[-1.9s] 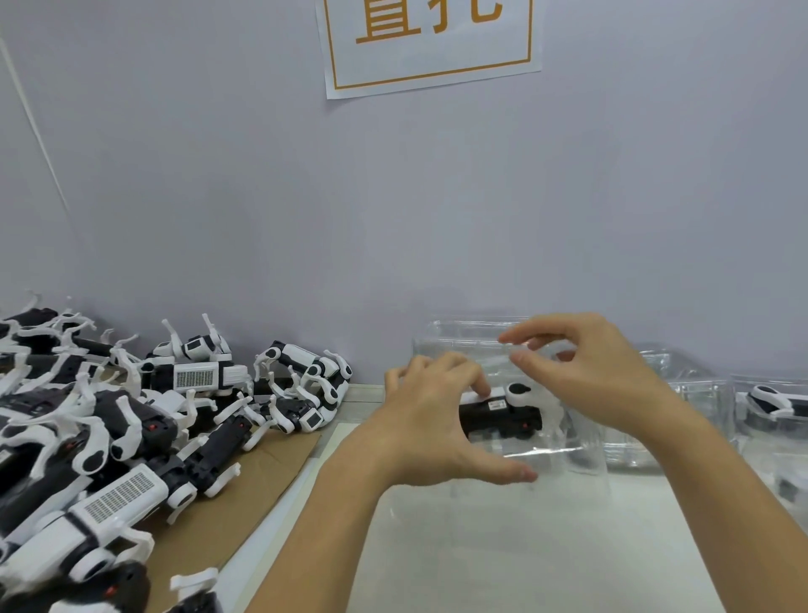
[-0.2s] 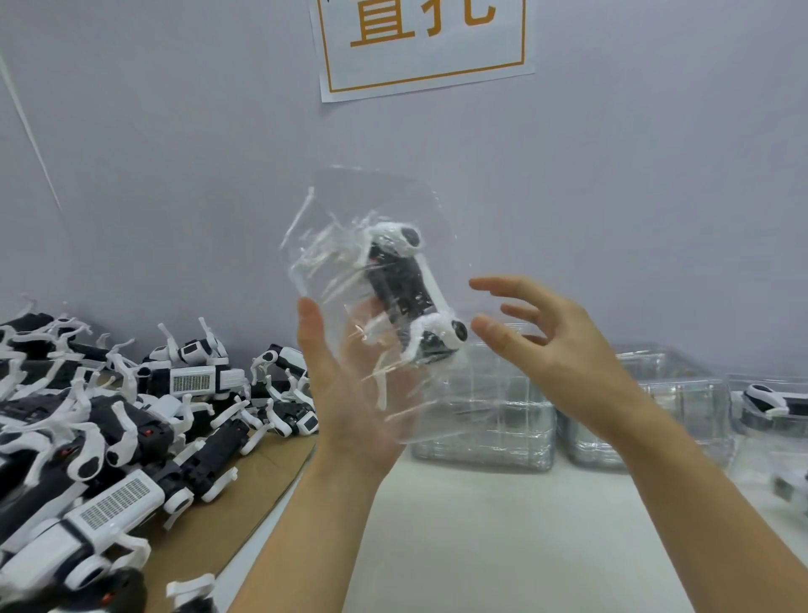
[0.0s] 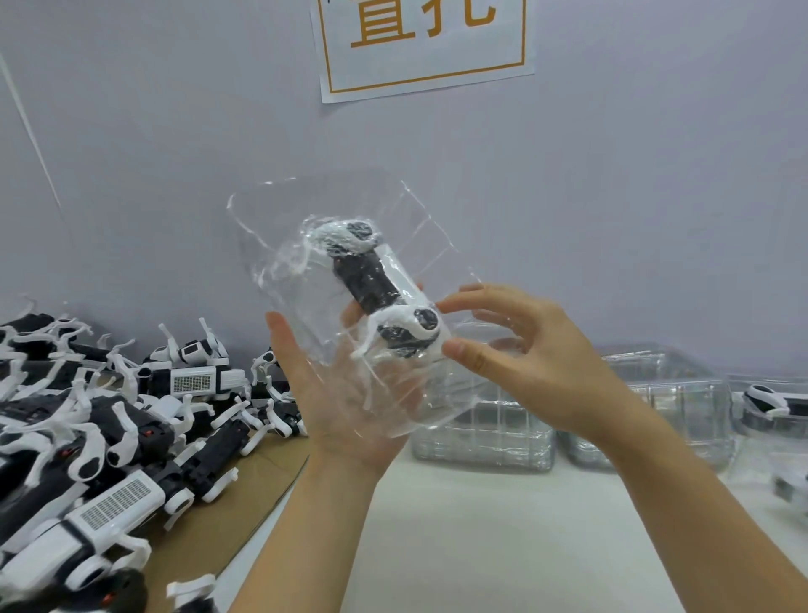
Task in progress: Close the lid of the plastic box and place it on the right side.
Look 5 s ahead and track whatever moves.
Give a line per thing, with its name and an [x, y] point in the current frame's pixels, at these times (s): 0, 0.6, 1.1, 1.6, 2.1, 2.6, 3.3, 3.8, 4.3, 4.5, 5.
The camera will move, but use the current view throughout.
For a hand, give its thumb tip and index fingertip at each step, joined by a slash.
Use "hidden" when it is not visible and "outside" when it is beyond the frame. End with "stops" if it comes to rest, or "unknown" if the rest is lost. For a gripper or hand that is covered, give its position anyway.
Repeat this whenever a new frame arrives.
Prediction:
clear plastic tray: [360, 303] [333, 295] [351, 299] [370, 320] [396, 324] [433, 347] [439, 359] [436, 366] [436, 379] [464, 415] [505, 510]
black-and-white robot dog: [375, 286] [355, 284] [373, 289] [380, 308] [408, 319] [447, 339] [452, 343] [450, 353] [445, 363] [459, 398] [499, 484]
right hand: [445, 346]/[431, 308] [414, 379]/[408, 316] [419, 368]/[420, 323] [422, 357]/[405, 337] [425, 357]/[439, 358] [456, 302]/[458, 278] [469, 300]/[451, 279] [458, 312]/[456, 290] [495, 324]/[487, 321] [543, 337]/[540, 361] [509, 453]/[514, 467]

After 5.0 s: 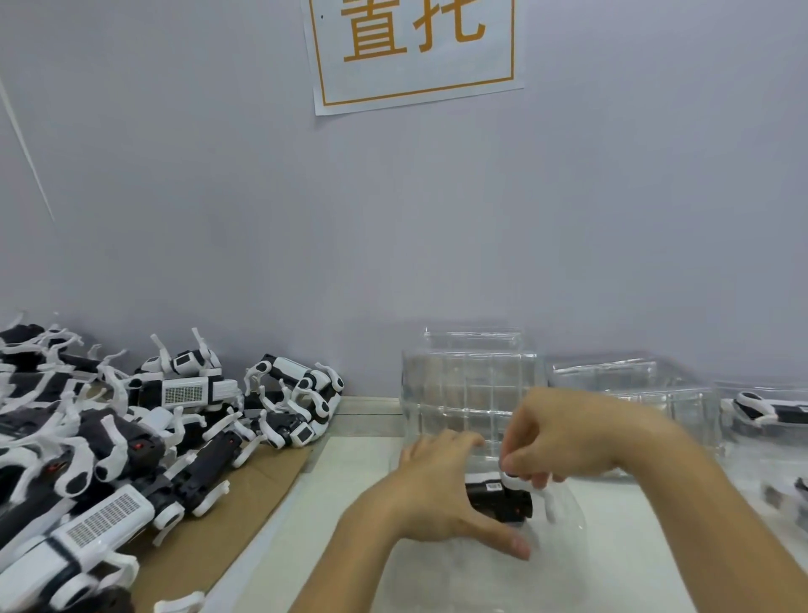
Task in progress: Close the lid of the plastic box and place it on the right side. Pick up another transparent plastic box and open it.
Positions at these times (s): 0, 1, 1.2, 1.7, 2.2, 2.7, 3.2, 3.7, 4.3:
clear plastic tray: [492, 525] [457, 529] [470, 533] [580, 534] [754, 523] stops
black-and-white robot dog: [486, 499] [429, 494] [439, 498] [605, 509] [765, 503] stops
bunch of nested clear trays: [472, 377] [472, 377] [472, 377] [472, 377] [472, 377] [472, 377] [470, 380] [466, 372] [410, 320]
left hand: [528, 552]/[493, 437] [400, 461]/[421, 449] [398, 448]/[408, 444] [448, 508]/[485, 489] [409, 470]/[438, 459] [393, 452]/[409, 436] [422, 466]/[438, 456] [450, 447]/[454, 443] [416, 349]/[426, 351]
right hand: [502, 464]/[506, 478] [393, 482]/[391, 471] [421, 477]/[411, 470] [451, 448]/[437, 420] [518, 470]/[511, 472] [571, 419]/[584, 435] [476, 397]/[484, 343] [500, 371]/[483, 359] [460, 343]/[461, 332]

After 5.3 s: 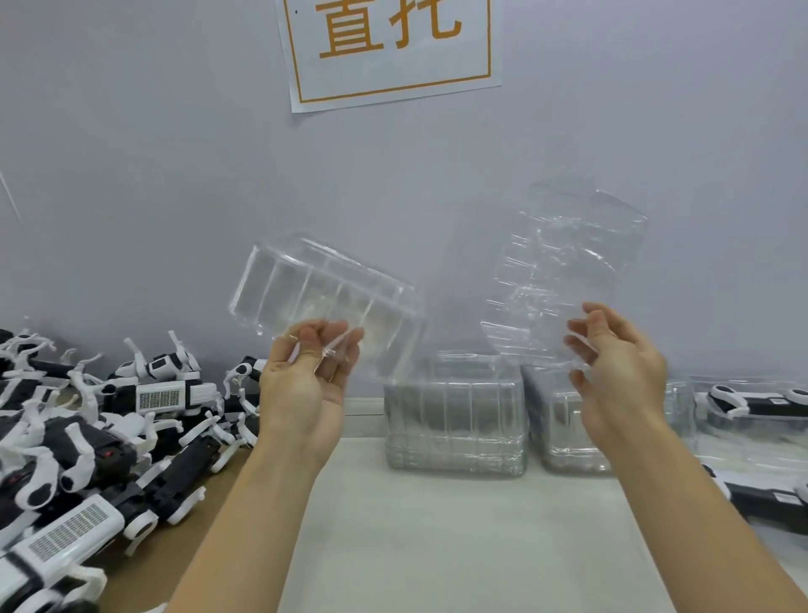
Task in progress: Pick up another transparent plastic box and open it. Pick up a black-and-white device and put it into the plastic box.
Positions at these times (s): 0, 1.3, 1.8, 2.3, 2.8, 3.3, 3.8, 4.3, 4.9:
bunch of nested clear trays: [328, 307] [441, 376] stops
clear plastic tray: [564, 272] [434, 332] [377, 372] [408, 436] [443, 517] stops
black-and-white robot dog: [184, 473] [184, 473] [179, 477] [174, 481] [169, 485] [176, 473] [189, 458] [201, 475] [311, 412]
left hand: [312, 326]/[323, 323] [298, 325]/[320, 333] [292, 315]/[298, 331] [325, 361]/[313, 391] [260, 419]/[230, 421] [206, 441]/[172, 435] [218, 400]/[224, 381] [243, 455]/[237, 449] [293, 372]/[285, 344]
right hand: [591, 311]/[579, 303] [481, 345]/[481, 343] [423, 428]/[429, 408] [442, 455]/[443, 431] [425, 480]/[430, 473] [421, 471]/[418, 456] [421, 470]/[416, 452] [421, 472]/[414, 449] [406, 424]/[403, 439]

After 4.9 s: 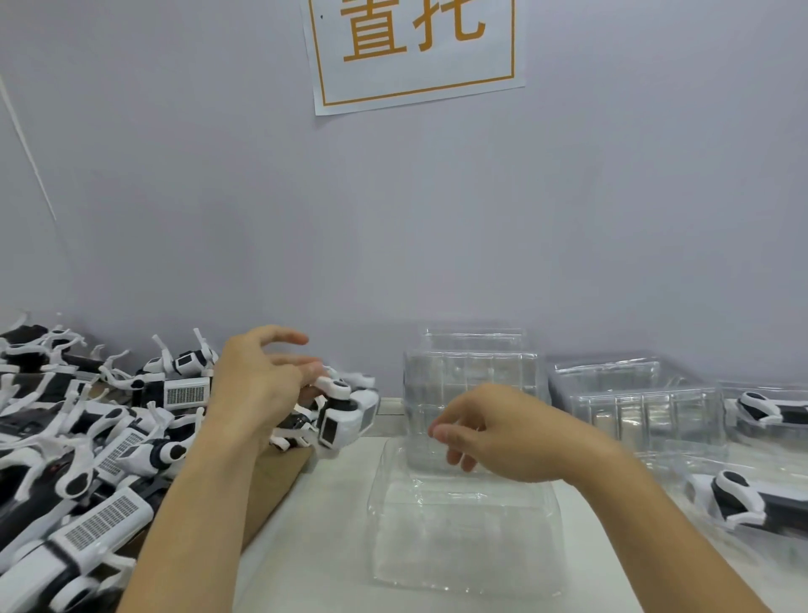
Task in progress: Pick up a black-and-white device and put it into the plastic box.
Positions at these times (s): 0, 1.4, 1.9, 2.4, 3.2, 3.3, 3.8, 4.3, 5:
black-and-white robot dog: [338, 409] [444, 389] [475, 395] [451, 460] [445, 467] [446, 466] [445, 469] [444, 481] [447, 488]
left hand: [317, 370]/[310, 342] [411, 348]/[421, 322] [393, 430]/[410, 422] [397, 451]/[421, 449] [404, 439]/[424, 447] [404, 440]/[425, 449] [403, 440]/[423, 441] [404, 464]/[419, 443] [405, 482]/[417, 447]
right hand: [429, 424]/[425, 439] [434, 393]/[432, 381] [472, 406]/[477, 401] [445, 474]/[444, 460] [427, 481]/[425, 446] [427, 481]/[425, 447] [429, 483]/[425, 444] stops

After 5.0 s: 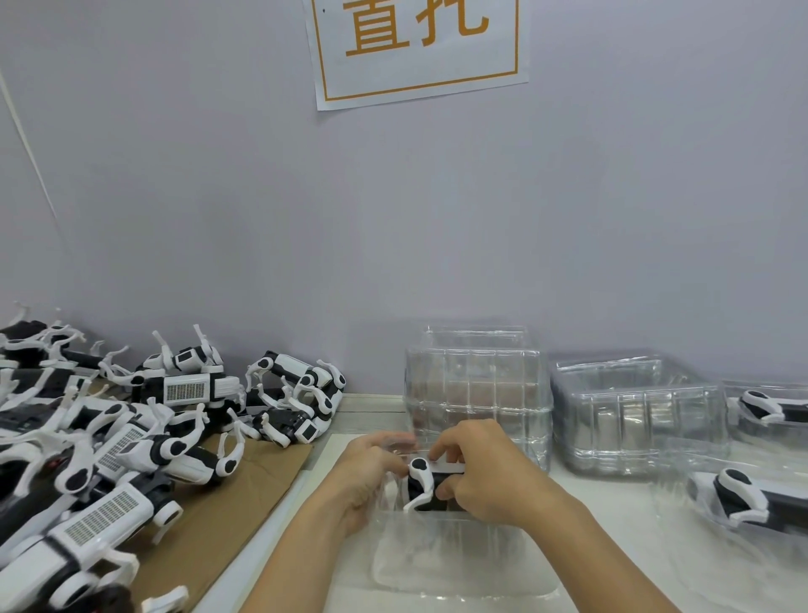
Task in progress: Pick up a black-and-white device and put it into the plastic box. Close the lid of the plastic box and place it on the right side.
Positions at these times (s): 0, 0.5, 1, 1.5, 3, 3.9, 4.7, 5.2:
clear plastic tray: [465, 523] [458, 525] [465, 522] [466, 522] [466, 521] [469, 522] [471, 517] [478, 376]
black-and-white robot dog: [448, 485] [433, 490] [459, 486] [460, 485] [460, 488] [472, 492] [474, 485] [462, 355]
left hand: [406, 479]/[418, 444] [409, 483]/[425, 453] [405, 479]/[417, 446] [406, 478]/[418, 444] [409, 436]/[415, 428] [486, 473]/[480, 460] [483, 541]/[487, 463] [475, 439]/[477, 334]
right hand: [434, 482]/[424, 447] [413, 477]/[392, 467] [473, 445]/[470, 427] [495, 490]/[485, 466] [441, 459]/[428, 446] [480, 473]/[480, 464] [482, 441]/[482, 453] [496, 335]/[515, 279]

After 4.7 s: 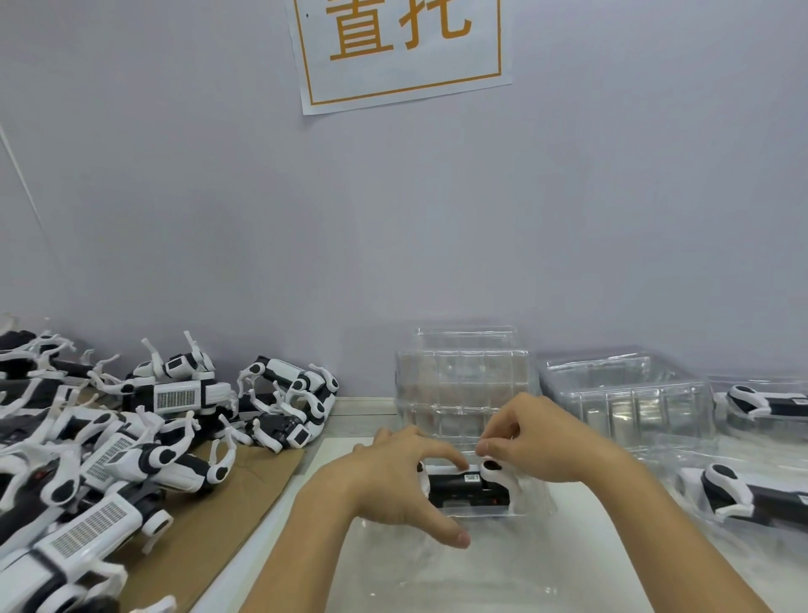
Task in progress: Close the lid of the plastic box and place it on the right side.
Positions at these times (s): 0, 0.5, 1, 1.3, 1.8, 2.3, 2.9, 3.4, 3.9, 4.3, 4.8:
clear plastic tray: [461, 518] [462, 378] [453, 330] [449, 298] [322, 267] [333, 271] [346, 273] [388, 296] [432, 328] [436, 330] [430, 418]
black-and-white robot dog: [463, 487] [447, 356] [447, 312] [434, 305] [337, 259] [351, 263] [366, 269] [397, 292] [439, 323] [440, 326] [436, 405]
left hand: [472, 542]/[477, 464] [462, 441]/[462, 335] [457, 406]/[446, 314] [476, 382]/[439, 300] [268, 284]/[355, 283] [275, 294]/[372, 307] [275, 303]/[361, 307] [327, 305]/[404, 303] [358, 317]/[427, 322] [374, 318]/[434, 327] [422, 404]/[439, 394]
right hand: [472, 442]/[472, 454] [481, 337]/[500, 280] [491, 308]/[514, 239] [557, 247]/[552, 221] [483, 277]/[471, 253] [395, 335]/[380, 304] [405, 333]/[392, 319] [444, 294]/[436, 274] [456, 277]/[460, 241] [465, 282]/[458, 253] [570, 286]/[543, 337]

